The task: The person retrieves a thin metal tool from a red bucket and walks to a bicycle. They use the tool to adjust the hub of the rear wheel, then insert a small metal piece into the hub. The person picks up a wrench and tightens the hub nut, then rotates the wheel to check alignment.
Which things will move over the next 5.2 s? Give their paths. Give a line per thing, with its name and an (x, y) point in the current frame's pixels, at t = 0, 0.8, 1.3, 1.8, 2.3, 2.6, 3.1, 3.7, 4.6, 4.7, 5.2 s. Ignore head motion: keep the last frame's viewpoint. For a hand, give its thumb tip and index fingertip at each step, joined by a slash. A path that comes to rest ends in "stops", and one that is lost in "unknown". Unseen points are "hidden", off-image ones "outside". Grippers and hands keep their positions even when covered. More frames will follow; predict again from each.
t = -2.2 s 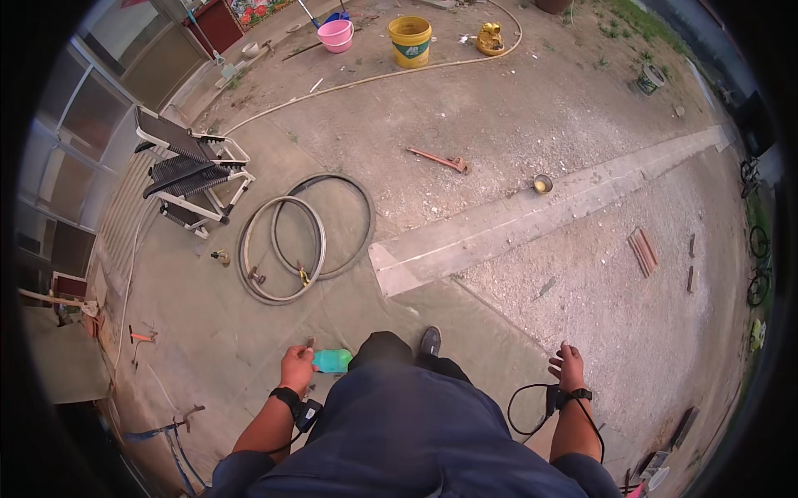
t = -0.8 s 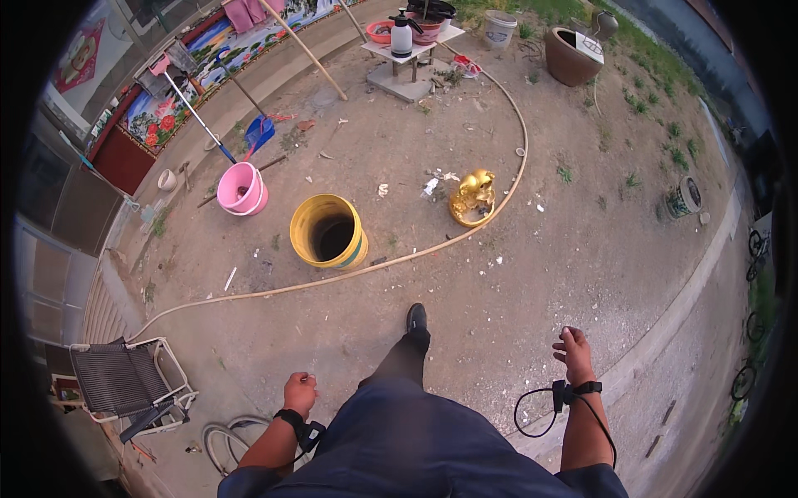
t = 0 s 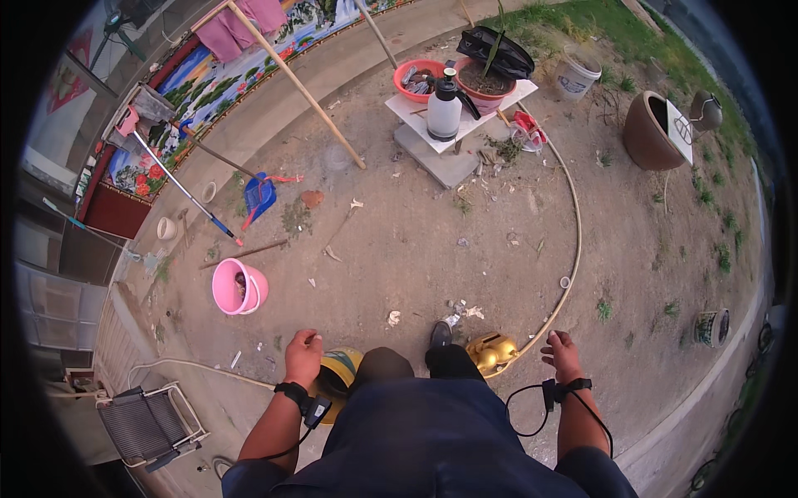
thin metal tweezers: hidden (441, 92) (441, 92) (440, 92) (436, 78) (428, 36) (560, 160) (501, 436) outside outside hidden
left hand: (318, 337)/(315, 332) (412, 92)/(409, 94) (437, 106)/(432, 111) (436, 106)/(431, 113) (433, 92)/(431, 97) (422, 54)/(420, 56) (521, 175)/(516, 179) (503, 415)/(512, 422) outside outside unknown
right hand: (552, 332)/(550, 333) (548, 235)/(549, 248) (547, 265)/(548, 279) (535, 270)/(537, 284) (524, 250)/(525, 266) (516, 213)/(516, 224) (546, 177)/(553, 179) (474, 424)/(483, 424) outside outside outside

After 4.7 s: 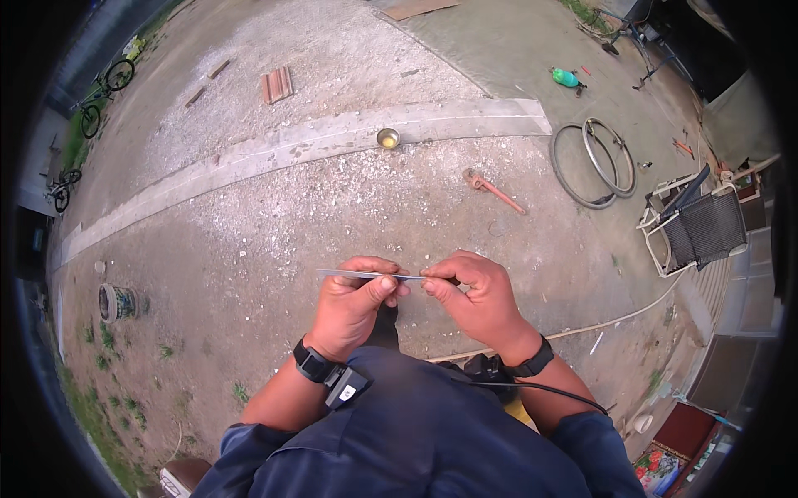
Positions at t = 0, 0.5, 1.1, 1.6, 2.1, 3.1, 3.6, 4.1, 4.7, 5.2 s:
thin metal tweezers: (372, 275) (306, 29) outside outside outside outside outside outside outside outside
left hand: (386, 283)/(390, 270) (317, 40)/(321, 38) outside outside outside outside outside outside outside outside
right hand: (426, 285)/(428, 275) (428, 72)/(427, 66) outside outside outside outside outside outside outside outside

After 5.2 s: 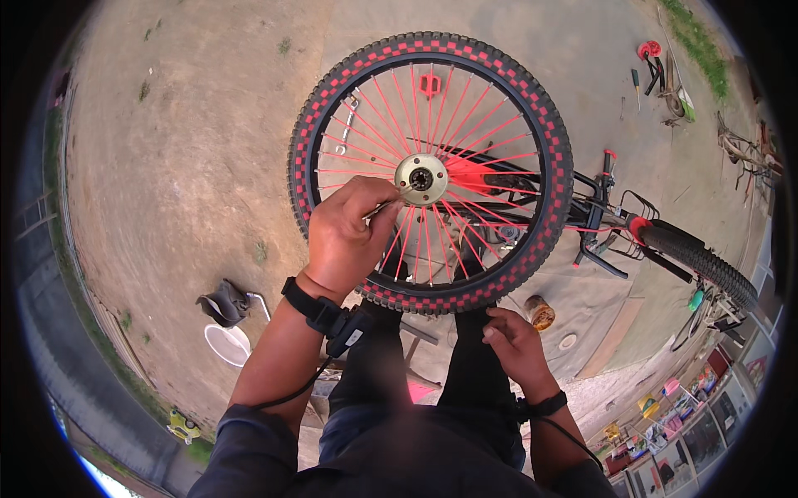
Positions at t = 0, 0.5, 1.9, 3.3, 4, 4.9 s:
thin metal tweezers: (388, 203) (395, 199) (414, 190) (418, 188) (413, 191) (411, 202)
left hand: (396, 204)/(394, 194) (399, 200)/(401, 191) (416, 194)/(412, 183) (419, 186)/(411, 182) (417, 192)/(408, 189) (410, 205)/(405, 196)
right hand: (487, 332)/(489, 314) (496, 320)/(494, 305) (492, 324)/(491, 309) (497, 328)/(493, 310) (498, 328)/(494, 310) (511, 323)/(509, 306)

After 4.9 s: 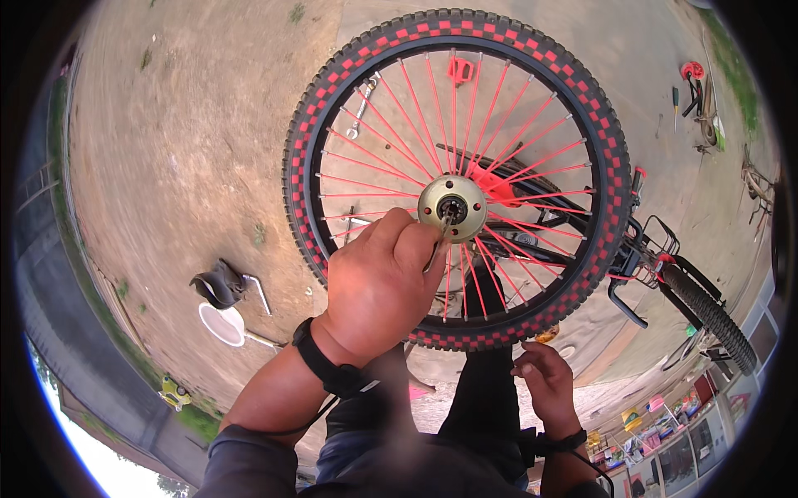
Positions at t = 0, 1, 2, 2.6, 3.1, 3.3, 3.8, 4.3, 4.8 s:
thin metal tweezers: (438, 242) (447, 227) (452, 219) (406, 270) (373, 289) (378, 282) (384, 273) (378, 280) (367, 280)
left hand: (434, 244)/(430, 235) (448, 226)/(439, 222) (448, 219)/(443, 215) (410, 267)/(407, 261) (376, 286)/(367, 283) (380, 282)/(371, 278) (385, 272)/(380, 266) (386, 277)/(377, 267) (383, 278)/(367, 263)

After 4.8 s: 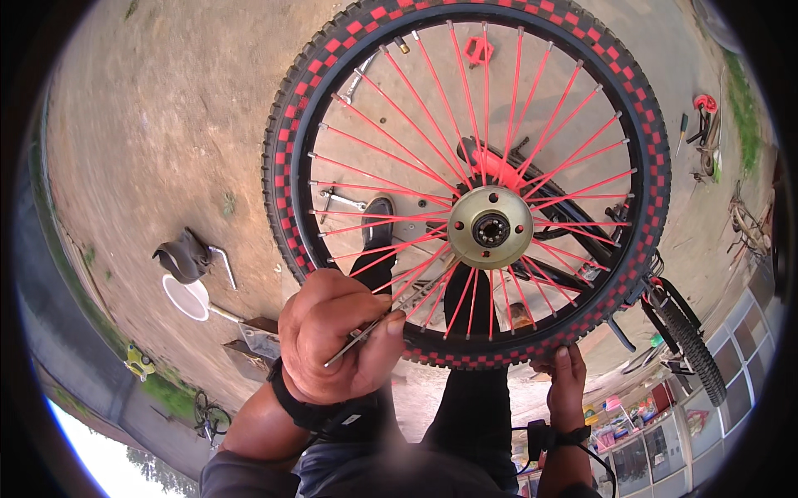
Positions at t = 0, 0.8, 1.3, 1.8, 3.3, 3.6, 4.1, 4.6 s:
thin metal tweezers: (380, 317) (379, 328) (432, 313) (450, 285) (486, 250) (485, 250) (483, 250) (483, 244)
left hand: (397, 311)/(385, 301) (395, 322)/(377, 317) (444, 304)/(433, 301) (453, 283)/(452, 280) (486, 243)/(479, 240) (485, 243)/(479, 243) (487, 243)/(478, 241) (485, 239)/(479, 235)
right hand: (563, 346)/(550, 338) (565, 346)/(557, 328) (565, 347)/(558, 324) (565, 345)/(556, 327) stops

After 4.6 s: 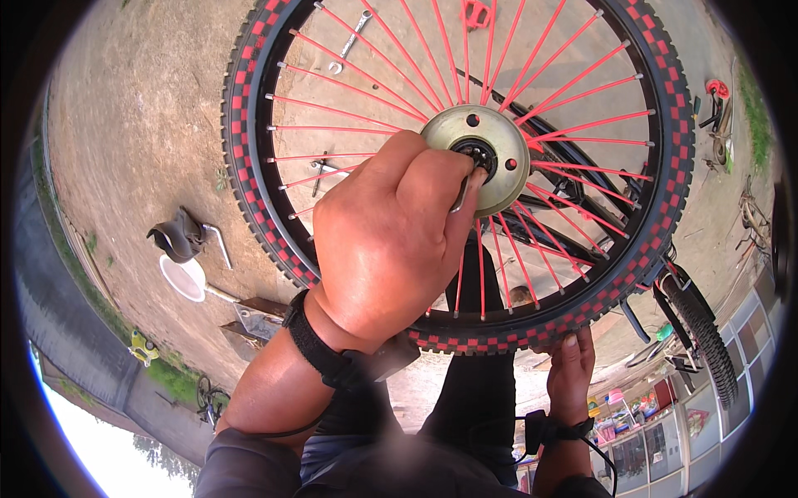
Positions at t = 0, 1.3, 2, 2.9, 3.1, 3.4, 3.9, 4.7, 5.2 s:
thin metal tweezers: (465, 187) (461, 196) (470, 187) (467, 190) (469, 182) (466, 187) (464, 187) (471, 168) (460, 188)
right hand: (572, 337)/(560, 313) (571, 336)/(559, 313) (574, 336)/(562, 312) (574, 336)/(562, 312) (581, 339)/(567, 316) (596, 337)/(584, 317) stops

